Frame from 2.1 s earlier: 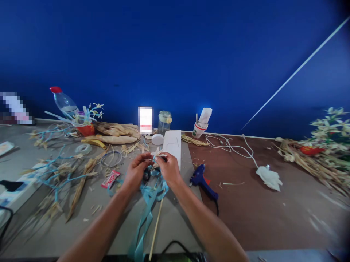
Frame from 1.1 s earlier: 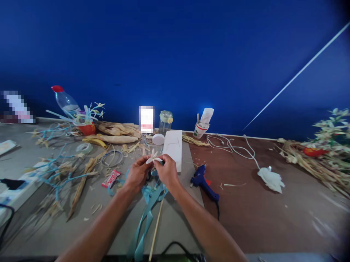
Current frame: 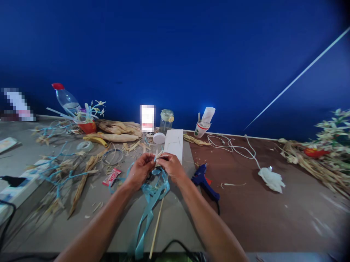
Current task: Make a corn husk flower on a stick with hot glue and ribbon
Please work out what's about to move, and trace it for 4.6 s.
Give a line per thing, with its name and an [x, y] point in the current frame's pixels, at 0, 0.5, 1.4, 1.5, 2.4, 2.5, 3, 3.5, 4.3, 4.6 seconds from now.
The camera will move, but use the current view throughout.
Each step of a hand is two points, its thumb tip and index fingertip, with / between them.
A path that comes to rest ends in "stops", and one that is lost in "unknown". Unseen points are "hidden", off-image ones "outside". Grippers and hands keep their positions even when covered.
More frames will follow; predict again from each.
corn husk flower: [157, 156] [157, 157] [157, 161] [157, 160] [151, 154] [150, 153] [150, 153] [154, 154] [150, 153] [150, 153]
left hand: [157, 161]/[155, 157] [155, 160]/[155, 159] [156, 163]/[153, 162] [155, 163]/[153, 162] [151, 157]/[149, 156] stops
right hand: [157, 159]/[157, 162] [158, 160]/[155, 161] [156, 163]/[157, 165] [157, 163]/[157, 165] [153, 161]/[149, 161] [154, 161]/[149, 160] [151, 159]/[152, 156] [155, 159]/[153, 160] stops

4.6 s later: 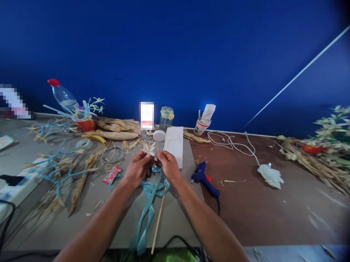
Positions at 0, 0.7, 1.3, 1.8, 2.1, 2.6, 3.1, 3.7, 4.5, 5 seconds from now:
corn husk flower: [150, 151] [153, 152] [150, 151] [153, 154] [153, 152] [149, 150] [152, 153] stops
right hand: [157, 154]/[156, 158] [154, 158]/[159, 158] [154, 160]/[155, 160] [154, 163]/[154, 164] [152, 162]/[153, 163] [154, 159]/[156, 160] stops

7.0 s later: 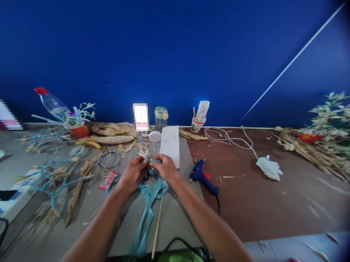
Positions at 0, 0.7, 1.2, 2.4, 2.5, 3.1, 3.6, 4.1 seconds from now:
corn husk flower: [144, 155] [143, 156] [149, 157] [152, 158] [152, 158] [148, 156] stops
light blue ribbon: [150, 201] [150, 203] [153, 206] [148, 199] [148, 199] [147, 195] stops
blue hot glue gun: [201, 175] [201, 175] [201, 175] [215, 166] [212, 168] [176, 169] stops
right hand: [150, 163]/[153, 162] [151, 161]/[156, 162] [164, 168]/[168, 168] [211, 171]/[205, 167] [208, 179]/[201, 170] [175, 175]/[170, 177] [173, 176]/[169, 178] [172, 179]/[169, 180]

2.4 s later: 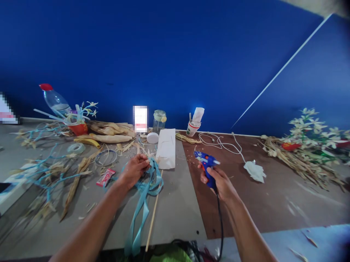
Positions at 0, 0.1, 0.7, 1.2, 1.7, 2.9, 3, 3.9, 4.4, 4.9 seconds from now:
blue hot glue gun: [207, 165] [204, 166] [172, 166] [171, 167] [171, 168] [169, 172] stops
right hand: [204, 169]/[199, 167] [200, 175]/[194, 169] [171, 172]/[166, 175] [170, 173]/[165, 175] [169, 175]/[165, 177] [166, 179]/[164, 176] stops

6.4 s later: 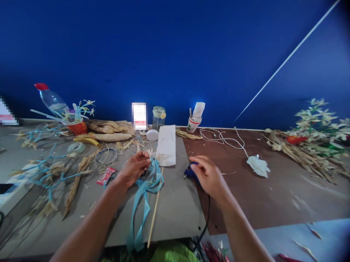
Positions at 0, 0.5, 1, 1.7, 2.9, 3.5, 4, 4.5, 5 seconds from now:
light blue ribbon: [144, 191] [149, 196] [153, 198] [152, 199] [149, 198] [147, 198] [149, 195] [154, 198] [154, 198]
left hand: [152, 161]/[147, 158] [151, 159]/[146, 157] [153, 160]/[151, 158] [153, 164]/[150, 165] [152, 165]/[152, 166] [153, 168]/[152, 169] [154, 165]/[156, 164] [155, 167]/[156, 167] [152, 167]/[153, 168]
right hand: [189, 166]/[187, 160] [152, 160]/[155, 165] [152, 165]/[151, 165] [152, 167]/[149, 165] [150, 168]/[153, 171] [148, 174]/[147, 174] [152, 168]/[156, 169] [149, 171]/[154, 170] [150, 172]/[154, 172]

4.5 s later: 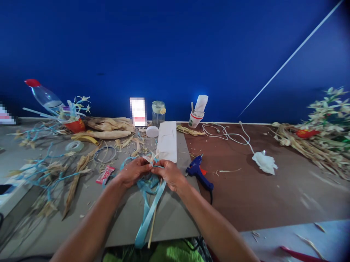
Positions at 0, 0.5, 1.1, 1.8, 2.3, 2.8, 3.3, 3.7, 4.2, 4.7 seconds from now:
light blue ribbon: [154, 199] [153, 199] [157, 201] stops
left hand: [154, 166]/[156, 165] [151, 166]/[152, 167] [154, 166]/[149, 167] [155, 165]/[154, 164] [154, 163]/[154, 166] [153, 161]/[149, 165] [155, 162]/[150, 161] [156, 162]/[154, 162] [155, 162]/[153, 162] [157, 164]/[154, 164]
right hand: [148, 170]/[154, 168] [150, 171]/[154, 170] [152, 170]/[150, 170] [156, 167]/[153, 168] [154, 168]/[154, 170] [151, 170]/[152, 171] [150, 169]/[152, 173] [157, 159]/[160, 170] [151, 168]/[152, 168] [153, 169]/[152, 171]

